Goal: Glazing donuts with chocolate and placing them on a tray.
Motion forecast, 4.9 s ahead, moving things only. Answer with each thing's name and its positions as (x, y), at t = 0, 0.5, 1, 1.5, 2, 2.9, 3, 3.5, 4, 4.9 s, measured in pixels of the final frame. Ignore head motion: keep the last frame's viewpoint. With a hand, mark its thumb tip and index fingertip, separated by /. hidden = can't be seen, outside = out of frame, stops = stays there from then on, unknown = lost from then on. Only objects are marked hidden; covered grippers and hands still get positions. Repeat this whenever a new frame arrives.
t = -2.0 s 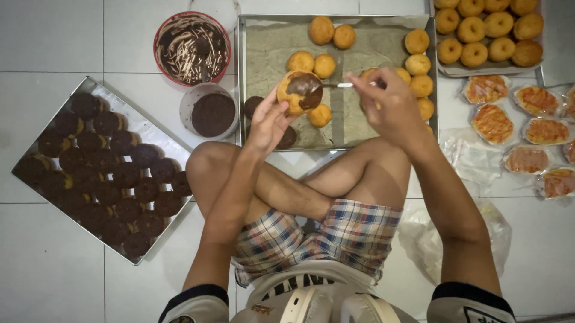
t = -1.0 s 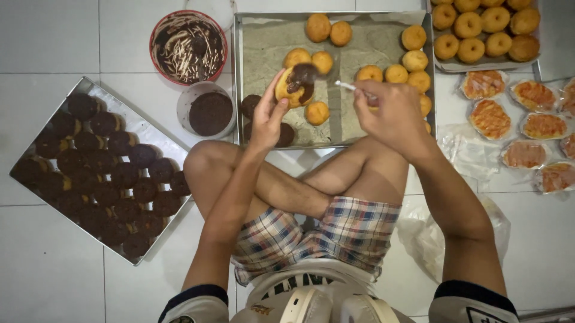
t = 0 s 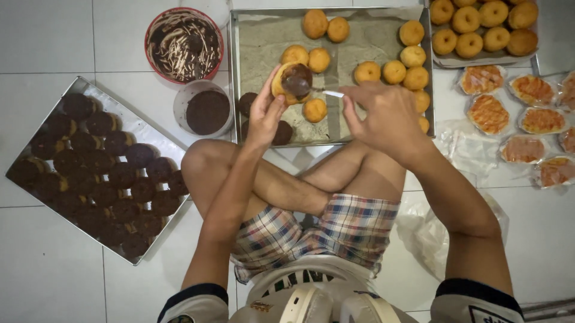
chocolate-glazed donut: (292, 83) (292, 83) (291, 84) (292, 85) (290, 84) (276, 82) (276, 82) (278, 81) (286, 83) (289, 84)
metal spoon: (323, 92) (327, 78) (330, 77) (322, 89) (331, 78) (329, 85) (327, 83) (333, 80) (332, 87) (333, 88)
left hand: (281, 95)/(276, 68) (282, 95)/(277, 68) (280, 97)/(275, 73) (280, 96)/(275, 72) (279, 93)/(274, 70) (268, 99)/(265, 73) (268, 99)/(263, 77) (270, 98)/(264, 77) (273, 98)/(275, 74) (277, 99)/(278, 75)
right hand: (345, 99)/(338, 95) (348, 89)/(346, 81) (352, 87)/(349, 82) (341, 100)/(337, 94) (355, 86)/(350, 84) (348, 95)/(343, 90) (349, 95)/(342, 88) (354, 92)/(348, 87) (348, 98)/(344, 95) (348, 101)/(342, 92)

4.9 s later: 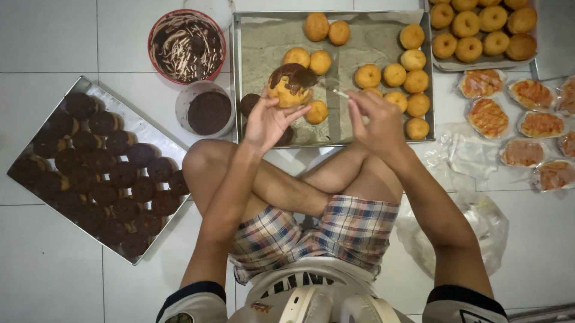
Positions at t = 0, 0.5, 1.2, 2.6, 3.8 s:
metal spoon: (333, 90) (340, 93) (333, 103) (340, 79) (333, 82)
right hand: (348, 102)/(343, 94) (360, 105)/(354, 98) (354, 112)/(345, 106) (368, 87)/(355, 74) (362, 89)/(348, 87)

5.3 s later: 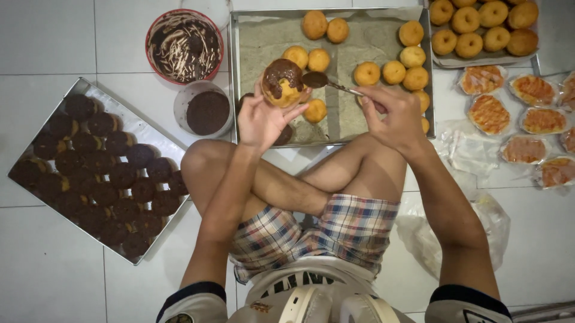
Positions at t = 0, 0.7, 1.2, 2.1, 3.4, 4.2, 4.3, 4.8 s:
metal spoon: (340, 87) (331, 93) (325, 98) (330, 89) (322, 93) (321, 95) (320, 96) (325, 97)
right hand: (365, 98)/(354, 90) (350, 104)/(342, 94) (347, 108)/(338, 99) (348, 98)/(345, 92) (338, 103)/(334, 98) (343, 103)/(339, 98) (342, 105)/(338, 99) (349, 104)/(344, 99)

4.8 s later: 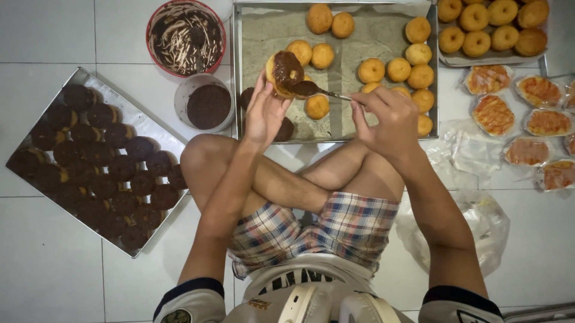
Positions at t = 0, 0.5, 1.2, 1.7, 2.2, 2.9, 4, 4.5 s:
metal spoon: (330, 94) (330, 97) (326, 83) (327, 85) (327, 89) (326, 90) (328, 95) (326, 98)
left hand: (271, 86)/(272, 61) (273, 86)/(275, 62) (275, 89)/(277, 64) (280, 90)/(279, 63) (282, 88)/(279, 63) (267, 84)/(271, 65) (264, 85)/(275, 68) (262, 85)/(274, 67)

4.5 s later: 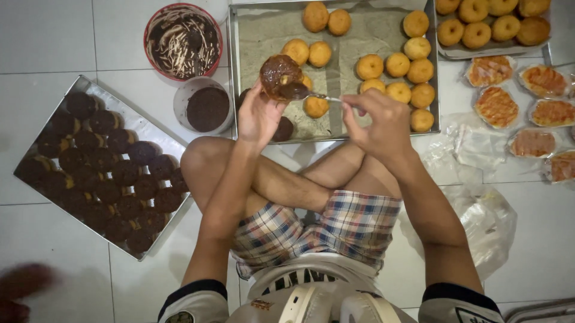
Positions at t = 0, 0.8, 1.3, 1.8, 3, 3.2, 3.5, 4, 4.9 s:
chocolate-glazed donut: (280, 77) (278, 78) (276, 72) (276, 74) (292, 83) (292, 83) (293, 84) (289, 83) (273, 73)
metal spoon: (321, 96) (326, 97) (321, 96) (319, 95) (335, 82) (330, 84) (328, 82) (335, 80) (331, 93)
left hand: (258, 85)/(270, 67) (256, 83)/(271, 72) (256, 83)/(266, 68) (255, 84)/(265, 67) (276, 92)/(279, 66) (275, 91)/(279, 65) (277, 92)/(280, 65) (271, 91)/(277, 66) (252, 84)/(263, 64)
right hand: (345, 106)/(340, 102) (348, 106)/(344, 101) (345, 105)/(339, 100) (342, 105)/(337, 100) (356, 91)/(352, 88) (352, 94)/(347, 91) (351, 93)/(346, 89) (357, 89)/(351, 85) (350, 98)/(345, 94)

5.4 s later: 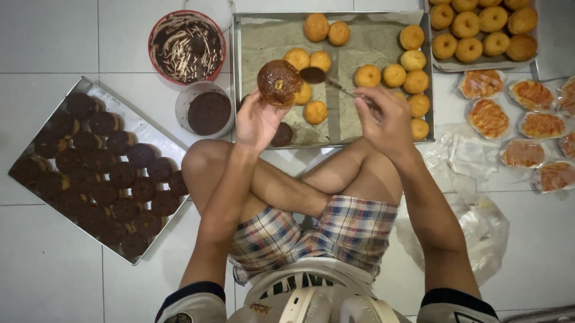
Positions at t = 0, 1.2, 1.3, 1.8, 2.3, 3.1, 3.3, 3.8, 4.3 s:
metal spoon: (340, 87) (344, 87) (331, 101) (327, 101) (330, 101) (334, 103) (336, 100) (336, 101) (339, 98)
right hand: (357, 99)/(352, 91) (362, 104)/(354, 93) (354, 113)/(344, 105) (351, 113)/(340, 106) (354, 112)/(344, 106) (357, 112)/(349, 107) (359, 109)/(349, 104) (357, 110)/(349, 105) (359, 106)/(353, 103)

